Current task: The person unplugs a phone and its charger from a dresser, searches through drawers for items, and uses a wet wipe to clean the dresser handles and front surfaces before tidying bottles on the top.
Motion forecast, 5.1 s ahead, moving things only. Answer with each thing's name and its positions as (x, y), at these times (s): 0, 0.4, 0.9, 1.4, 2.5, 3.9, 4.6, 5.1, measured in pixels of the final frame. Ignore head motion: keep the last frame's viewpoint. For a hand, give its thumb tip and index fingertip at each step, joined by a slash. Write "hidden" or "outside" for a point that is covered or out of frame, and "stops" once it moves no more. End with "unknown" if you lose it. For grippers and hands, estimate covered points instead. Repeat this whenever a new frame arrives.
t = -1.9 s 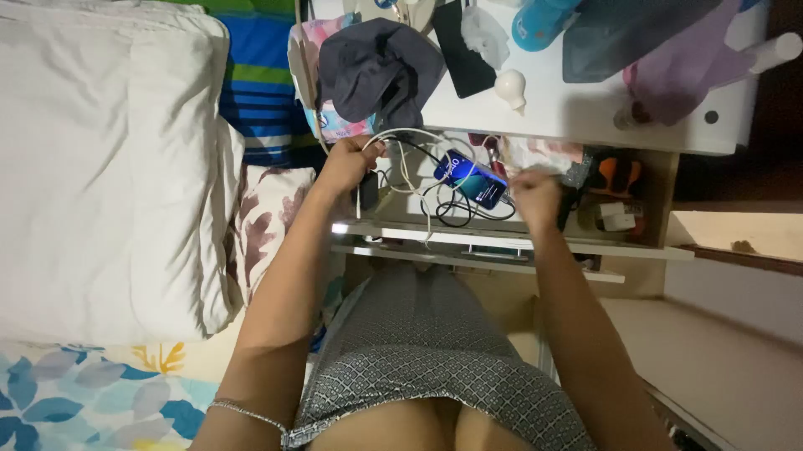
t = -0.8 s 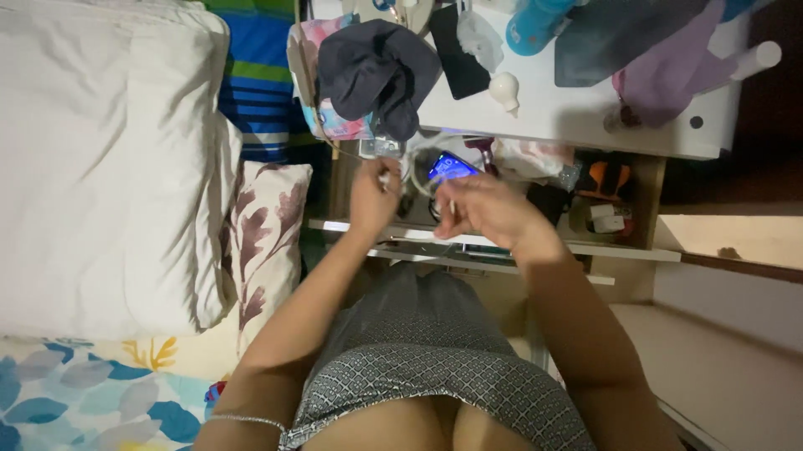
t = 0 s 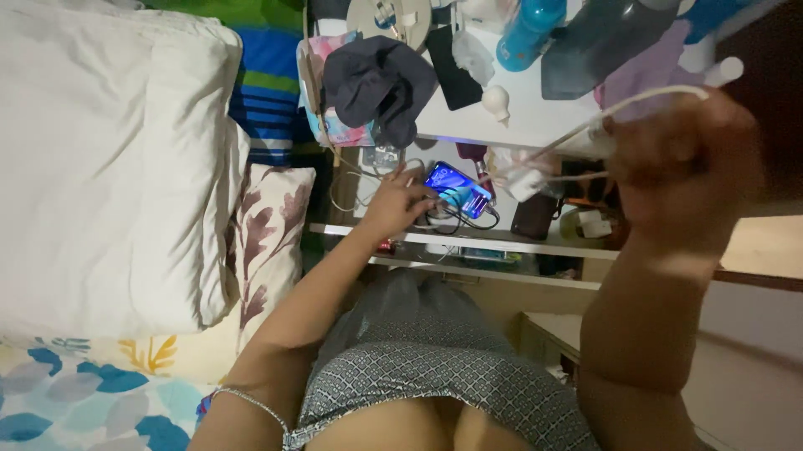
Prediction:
white charger with cable: (524, 179) (476, 199) (434, 188) (424, 257) (412, 101) (407, 149) (390, 239) (378, 240)
left hand: (432, 206)/(433, 196) (464, 188)/(472, 162) (444, 157)/(446, 170) (458, 209)/(465, 223) (368, 99)/(383, 75) (422, 159)/(421, 154) (410, 193)/(405, 205) (394, 196)/(390, 208)
right hand: (695, 107)/(675, 168) (676, 111)/(652, 165) (691, 133)/(691, 154) (539, 197)/(590, 129) (458, 216)/(457, 208) (439, 199)/(435, 201) (406, 225)/(421, 202) (412, 200)/(413, 189)

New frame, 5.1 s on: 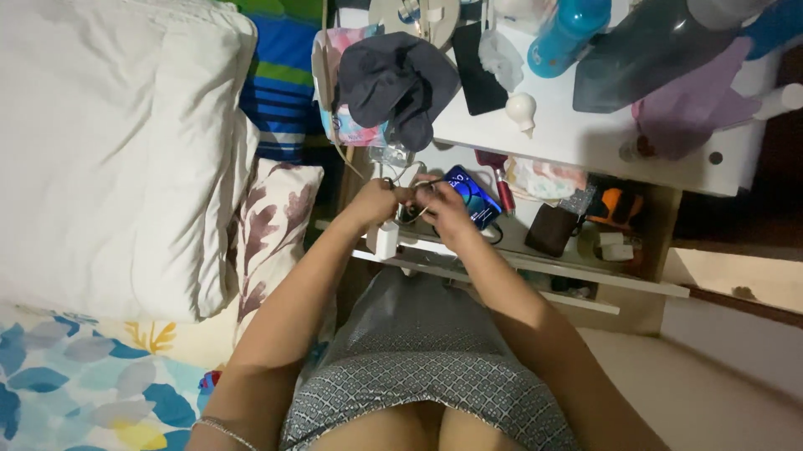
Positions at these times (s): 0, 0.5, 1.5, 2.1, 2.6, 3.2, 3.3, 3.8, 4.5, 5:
white charger with cable: (386, 236) (378, 215) (389, 238) (399, 240) (428, 194) (406, 275) (412, 281) (425, 311) (450, 247) (443, 229)
wide white drawer with phone and cables: (504, 228) (504, 228) (504, 228) (504, 228) (504, 228) (504, 228) (504, 228) (499, 213) (525, 179) (525, 179)
left hand: (406, 191)/(401, 203) (394, 172)/(392, 183) (421, 192)/(408, 196) (422, 191)/(420, 197) (397, 183)/(408, 189) (418, 265)/(422, 273) (418, 263)/(419, 272) (429, 264)/(432, 278) (438, 207)/(440, 220) (446, 216)/(452, 215)
right hand: (425, 196)/(427, 183) (482, 178)/(470, 179) (439, 219)/(450, 206) (459, 206)/(460, 176) (423, 240)/(414, 235) (408, 299)/(402, 250) (412, 299)/(402, 251) (443, 244)/(436, 227) (447, 216)/(442, 219) (441, 231)/(441, 214)

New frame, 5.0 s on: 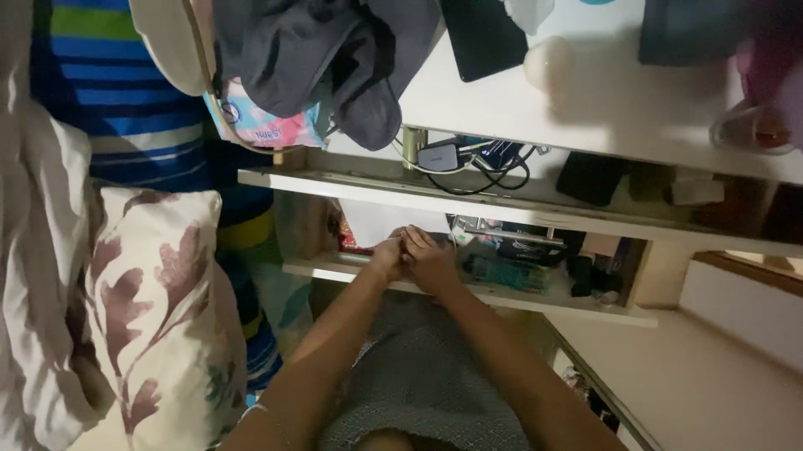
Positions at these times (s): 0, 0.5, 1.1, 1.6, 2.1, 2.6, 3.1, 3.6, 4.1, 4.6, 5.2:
white charger with cable: (406, 251) (410, 234) (401, 237) (420, 235) hidden hidden hidden hidden hidden hidden hidden
wide white drawer with phone and cables: (527, 194) (527, 194) (527, 194) (527, 194) (527, 194) (535, 225) (545, 223) (526, 184) stops
white drawer with small clutter: (470, 257) (470, 257) (470, 257) (483, 243) (485, 238) (484, 227) (483, 215) (482, 202) stops
left hand: (410, 228)/(419, 224) (405, 238)/(413, 235) (383, 234)/(388, 237) (391, 260)/(401, 272) (407, 273)/(419, 251) (392, 266)/(406, 255) (396, 248)/(404, 224) (379, 284)/(386, 251) (359, 343)/(365, 317) (364, 338)/(366, 313) (362, 343)/(367, 325)
right hand: (402, 258)/(401, 232) (397, 262)/(402, 236) (404, 257)/(397, 235) (474, 245)/(471, 228) (569, 300)/(583, 285) (585, 295)/(570, 276) (590, 286)/(578, 255) (609, 320)/(604, 278) (594, 343)/(580, 313) (556, 357)/(543, 341) (518, 363)/(509, 344)

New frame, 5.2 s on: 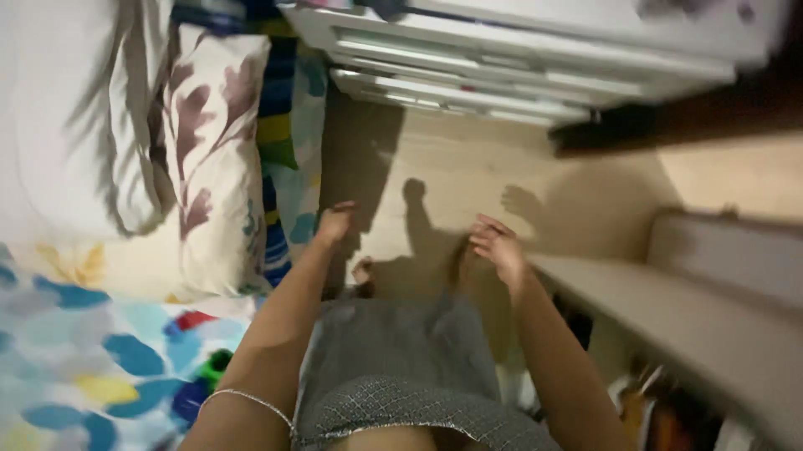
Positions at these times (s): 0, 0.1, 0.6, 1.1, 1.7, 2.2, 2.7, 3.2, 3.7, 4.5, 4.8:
white drawer with pouches: (439, 104) (439, 104) (439, 104) (439, 104) (439, 104) (439, 104) (439, 94) (438, 82) (438, 70) (441, 110) (437, 126)
left hand: (356, 203)/(361, 195) (363, 210)/(365, 203) (382, 244)/(383, 234) (396, 260)/(393, 247) (399, 235)/(394, 221) (378, 188)/(376, 176) (404, 106)/(404, 98) (421, 50)/(429, 49) (414, 64)/(416, 58) (415, 110)/(418, 104) (410, 127)/(415, 123)
right hand: (484, 231)/(478, 220) (470, 223)/(462, 212) (480, 214)/(472, 212) (483, 220)/(473, 218) (497, 205)/(487, 204) (482, 169)/(476, 169) (472, 93)/(467, 83) (443, 57)/(439, 47) (436, 62)/(441, 50) (434, 115)/(435, 107) (428, 133)/(430, 127)

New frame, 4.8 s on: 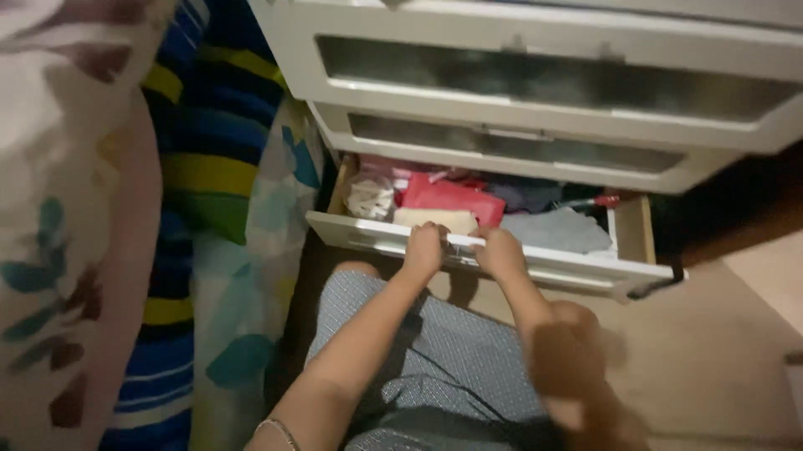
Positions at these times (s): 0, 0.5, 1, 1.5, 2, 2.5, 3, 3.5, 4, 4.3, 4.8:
white drawer with pouches: (487, 228) (479, 244) stops
dark blue-gray cloth: (527, 195) (527, 195) (527, 195) (505, 195) (474, 203) (463, 223) (454, 201) (383, 206) (349, 197) (366, 196) (410, 211)
cream zippered pouch: (435, 220) (435, 220) (435, 220) (435, 220) (435, 220) (435, 220) (435, 220) (432, 267) (478, 241) (514, 221) (500, 215)
left hand: (441, 243)/(446, 235) (441, 272)/(442, 269) (457, 271)/(456, 270) (471, 243)/(476, 243) (422, 207)/(445, 212) (441, 242)/(440, 230) (429, 229)/(419, 199) (354, 210)/(347, 195) (316, 205)/(289, 199) (338, 204)/(326, 200) (393, 225)/(384, 199)
right hand: (472, 248)/(472, 239) (461, 286)/(457, 279) (472, 265)/(485, 259) (488, 221)/(502, 205) (444, 246)/(437, 201) (466, 223)/(490, 187) (474, 218)/(477, 203) (451, 275)/(455, 258) (508, 258)/(507, 246) (547, 229)/(542, 231) (516, 221)/(511, 223)

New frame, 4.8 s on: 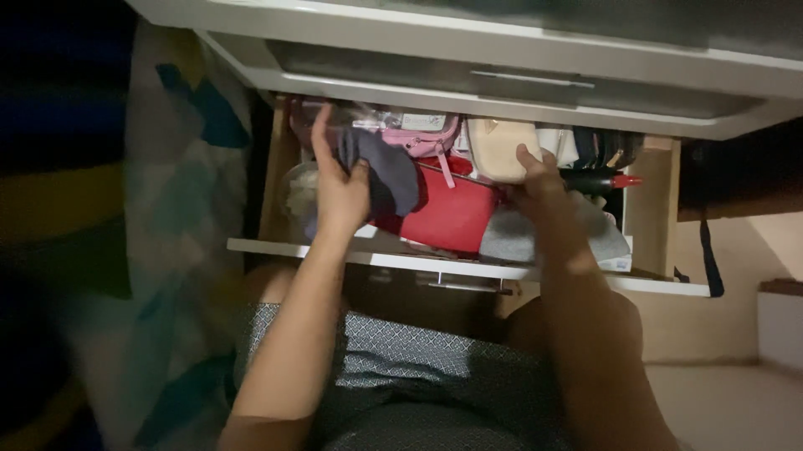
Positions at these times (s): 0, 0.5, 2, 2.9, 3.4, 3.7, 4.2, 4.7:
dark blue-gray cloth: (376, 175) (447, 220) (447, 220) (537, 176) (468, 152) (459, 158) (599, 174) hidden
cream zippered pouch: (504, 150) (463, 176) (425, 135) (665, 182) (668, 189) stops
light gray cloth: (546, 234) (546, 234) (546, 234) (546, 234) (546, 234) (555, 223) (577, 224) (529, 192)
left hand: (360, 163)/(344, 126) (449, 199)/(443, 211) (365, 115)/(381, 118) (452, 151)/(449, 113) (382, 151)/(389, 95) (375, 158)/(378, 101) (463, 166)/(469, 121) (477, 169)/(474, 135)
right hand: (520, 145)/(512, 147) (467, 199)/(475, 187) (476, 164)/(477, 157) (627, 208)/(645, 194) (600, 201)/(619, 194) (573, 234)/(575, 210) (575, 195)/(545, 162) (525, 208)/(523, 156)

